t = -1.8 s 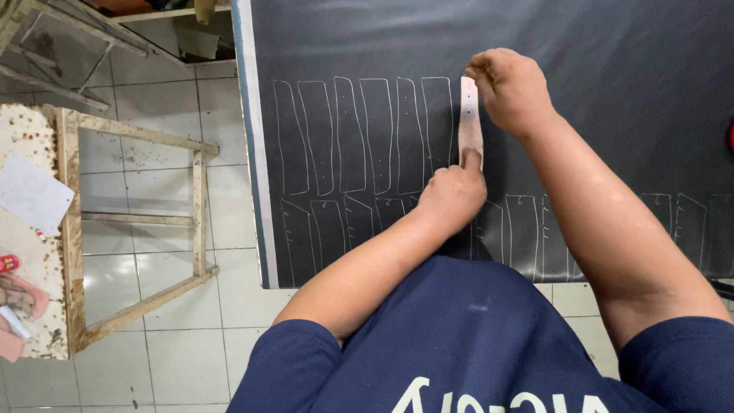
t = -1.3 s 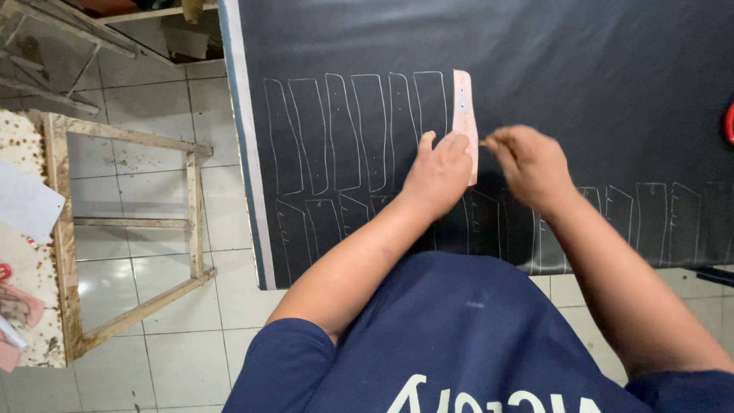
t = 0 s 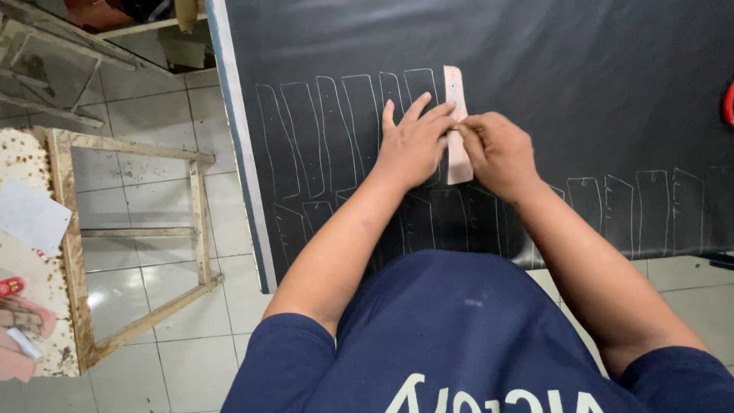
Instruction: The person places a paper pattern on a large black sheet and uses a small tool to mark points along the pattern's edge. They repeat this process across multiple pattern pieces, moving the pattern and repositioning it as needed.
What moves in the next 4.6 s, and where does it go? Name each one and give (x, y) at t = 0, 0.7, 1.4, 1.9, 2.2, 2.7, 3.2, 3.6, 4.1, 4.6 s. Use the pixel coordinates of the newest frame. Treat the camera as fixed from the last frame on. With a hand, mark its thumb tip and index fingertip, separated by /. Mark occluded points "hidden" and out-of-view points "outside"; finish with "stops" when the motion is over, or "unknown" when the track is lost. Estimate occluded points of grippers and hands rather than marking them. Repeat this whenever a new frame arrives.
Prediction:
pink paper pattern strip: (458, 124) (459, 125) (458, 125) (468, 110) (488, 120) (479, 117) stops
thin gold marking pen: (456, 126) (473, 96) (484, 98) hidden hidden hidden hidden hidden (497, 131) (476, 125)
left hand: (444, 142)/(453, 121) (453, 157)/(455, 123) (452, 155)/(449, 113) (451, 153)/(439, 97) (446, 148)/(443, 106) (475, 161)/(467, 119) (474, 159)/(465, 120) (470, 160)/(465, 121) (473, 161)/(474, 136) (481, 167)/(471, 132)
right hand: (461, 128)/(465, 124) (475, 93)/(473, 91) (489, 93)/(480, 100) (476, 100)/(475, 91) (514, 130)/(500, 113) (492, 155)/(494, 118) (491, 156)/(492, 118) (490, 156)/(492, 117) (495, 147)/(493, 119) (476, 126)/(477, 125)

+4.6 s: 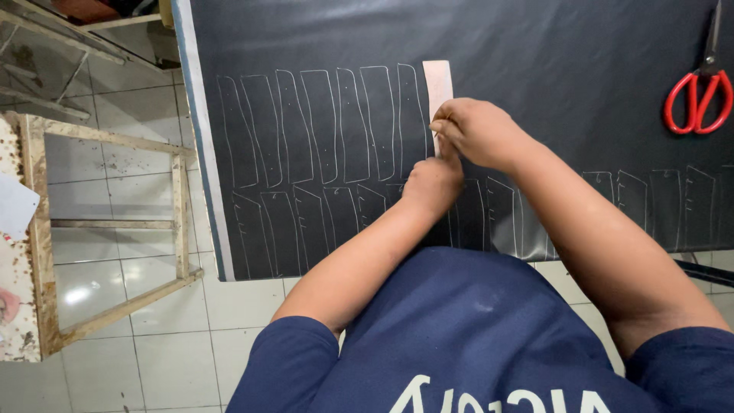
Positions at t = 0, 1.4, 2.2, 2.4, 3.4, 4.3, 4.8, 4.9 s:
pink paper pattern strip: (443, 115) (443, 115) (443, 117) (443, 116) (443, 117) (409, 98) (466, 134) (471, 120)
thin gold marking pen: (436, 124) (458, 62) (456, 173) (448, 178) (451, 144) (518, 158) (511, 141) (511, 137)
left hand: (449, 167)/(439, 132) (440, 151)/(448, 131) (440, 160)/(444, 124) (438, 160)/(443, 126) (433, 130)/(442, 126) (414, 128)/(396, 104) (454, 125)/(456, 122) (452, 131)/(460, 95)
right hand: (435, 124)/(438, 124) (456, 63)/(460, 58) (457, 176)/(458, 172) (448, 183)/(450, 178) (453, 150)/(452, 146) (508, 164)/(494, 157) (490, 156)/(486, 158) (490, 150)/(490, 152)

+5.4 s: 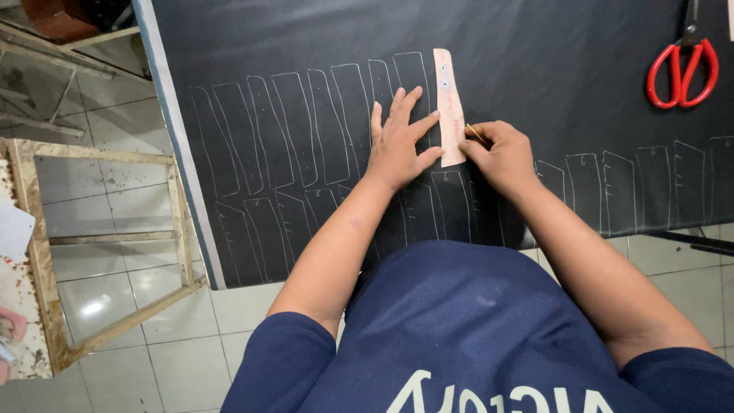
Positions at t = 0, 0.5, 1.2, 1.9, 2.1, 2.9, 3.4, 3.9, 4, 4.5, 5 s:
thin gold marking pen: (476, 134) (476, 137) (476, 140) (444, 113) (442, 111) (460, 70) (480, 161) (454, 172) (453, 171) (448, 112) (453, 70)
left hand: (440, 154)/(439, 116) (439, 153)/(436, 116) (440, 154)/(444, 132) (459, 161)/(453, 140) (459, 157)/(452, 141) (456, 151)/(458, 134) (453, 160)/(454, 126) (447, 151)/(446, 105) (444, 141)/(446, 105) (437, 127)/(444, 106) (445, 141)/(442, 108)
right hand: (463, 141)/(468, 130) (464, 146)/(465, 130) (463, 148)/(465, 133) (441, 109)/(446, 110) (436, 106)/(441, 104) (460, 66)/(465, 62) (479, 165)/(480, 158) (456, 179)/(455, 172) (454, 177)/(454, 171) (452, 111)/(456, 106) (453, 70)/(454, 66)

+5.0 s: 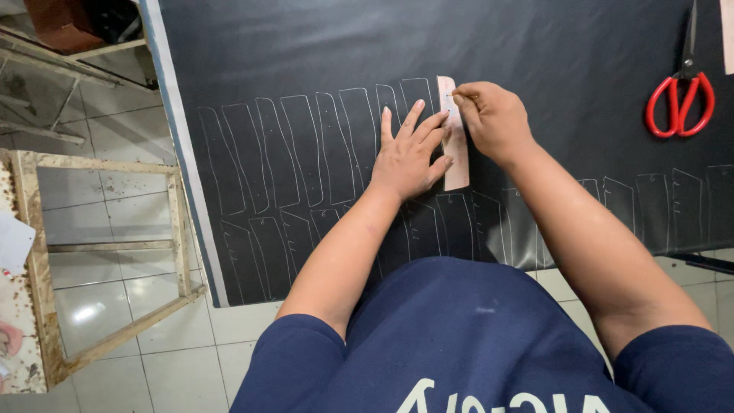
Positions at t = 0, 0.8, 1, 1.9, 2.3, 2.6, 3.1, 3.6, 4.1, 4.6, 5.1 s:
pink paper pattern strip: (454, 133) (453, 134) (451, 133) (476, 125) (470, 124) stops
thin gold marking pen: (458, 94) (476, 110) (478, 115) (495, 121) (496, 136) (496, 135) (496, 136) (498, 138) (497, 138) (497, 134) (468, 120)
left hand: (449, 161)/(446, 129) (450, 159)/(436, 114) (447, 160)/(436, 118) (434, 153)/(423, 111) (466, 169)/(454, 120) stops
right hand: (457, 94)/(459, 90) (482, 104)/(476, 99) (470, 120)/(468, 117) (485, 137)/(496, 119) (486, 161)/(485, 126) (484, 162)/(485, 126) (484, 162)/(485, 126) (485, 161)/(485, 125) (485, 160)/(485, 124) (485, 150)/(484, 126) (463, 121)/(466, 119)

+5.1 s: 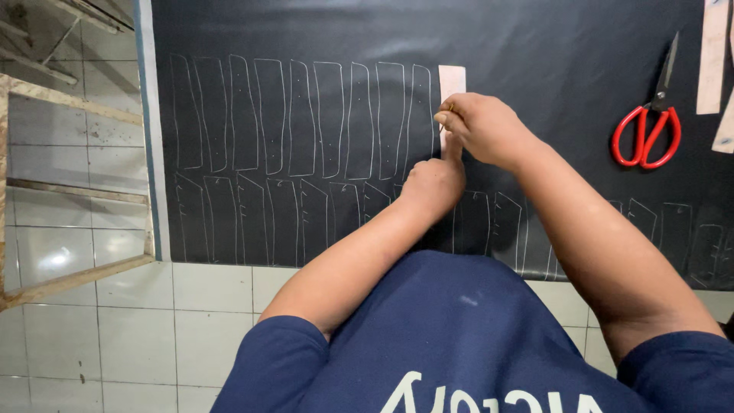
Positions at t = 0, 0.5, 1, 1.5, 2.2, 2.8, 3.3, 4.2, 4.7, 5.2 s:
pink paper pattern strip: (452, 120) (453, 119) (453, 120) (451, 122) (452, 122) (451, 122) (450, 121) (444, 114) (473, 145) (477, 129)
thin gold marking pen: (444, 118) (446, 57) (471, 65) (466, 167) (452, 183) (462, 147) (461, 162) (517, 158) (513, 161) (506, 153)
left hand: (452, 165)/(446, 130) (452, 170)/(447, 166) (449, 159)/(453, 141) (442, 166)/(450, 140) (440, 137)/(451, 131) (440, 132)/(451, 131) (450, 145)/(450, 132) (428, 124)/(426, 116) (453, 140)/(460, 135) (457, 171)/(463, 131)
right hand: (437, 117)/(443, 117) (442, 58)/(447, 57) (474, 57)/(479, 55) (468, 170)/(471, 167) (451, 188)/(454, 182) (466, 147)/(469, 143) (463, 163)/(466, 158) (524, 151)/(503, 153) (506, 154)/(486, 158) (485, 155)/(487, 152)

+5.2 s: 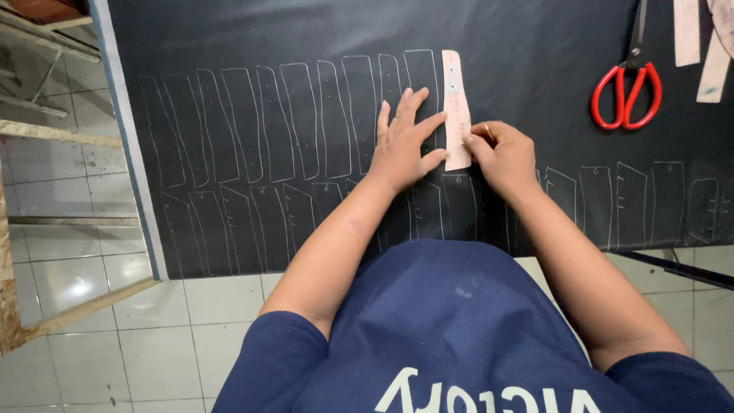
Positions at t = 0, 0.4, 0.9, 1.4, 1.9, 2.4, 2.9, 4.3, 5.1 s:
thin gold marking pen: (489, 132) (487, 137) (486, 138) (485, 141) (455, 112) (453, 52) (469, 71) (455, 123) (467, 75)
left hand: (442, 156)/(443, 116) (444, 155)/(444, 115) (443, 157)/(443, 117) (444, 157)/(451, 137) (459, 158)/(451, 127) (457, 157)/(457, 143) (451, 153)/(459, 133) (433, 131)/(451, 118) (449, 152)/(455, 117)
right hand: (468, 137)/(470, 133) (469, 144)/(470, 130) (469, 148)/(470, 132) (468, 149)/(470, 133) (452, 106)/(456, 105) (450, 54)/(453, 50) (471, 66)/(475, 64) (458, 127)/(460, 120) (470, 73)/(471, 72)

